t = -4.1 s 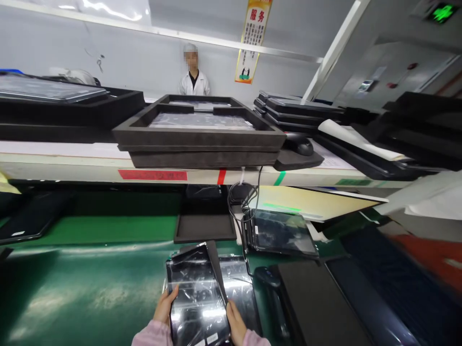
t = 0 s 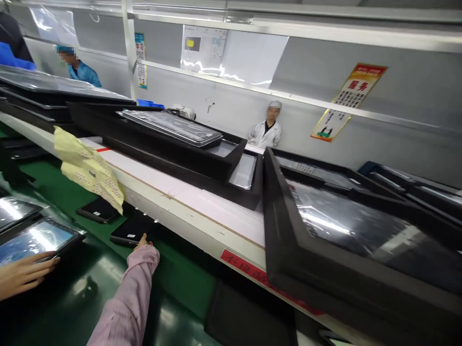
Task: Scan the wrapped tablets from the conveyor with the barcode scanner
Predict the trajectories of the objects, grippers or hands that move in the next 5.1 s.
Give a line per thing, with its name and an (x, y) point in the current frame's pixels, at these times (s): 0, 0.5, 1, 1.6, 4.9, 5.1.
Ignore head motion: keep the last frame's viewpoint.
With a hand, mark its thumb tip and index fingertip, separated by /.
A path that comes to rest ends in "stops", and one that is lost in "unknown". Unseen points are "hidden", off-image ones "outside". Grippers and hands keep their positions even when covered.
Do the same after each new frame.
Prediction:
dark tablet with logo: hidden (188, 310) outside outside hidden hidden

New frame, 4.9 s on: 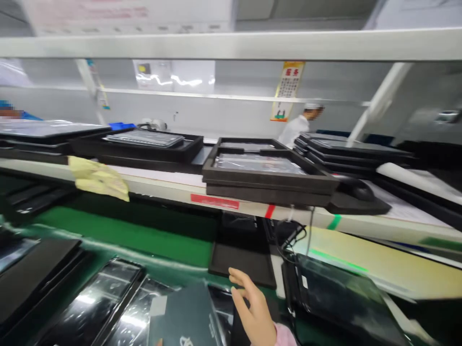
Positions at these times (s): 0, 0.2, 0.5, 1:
right hand: (232, 288)/(228, 270) (174, 258)/(170, 246) (127, 204)/(128, 196) (119, 193)/(117, 189)

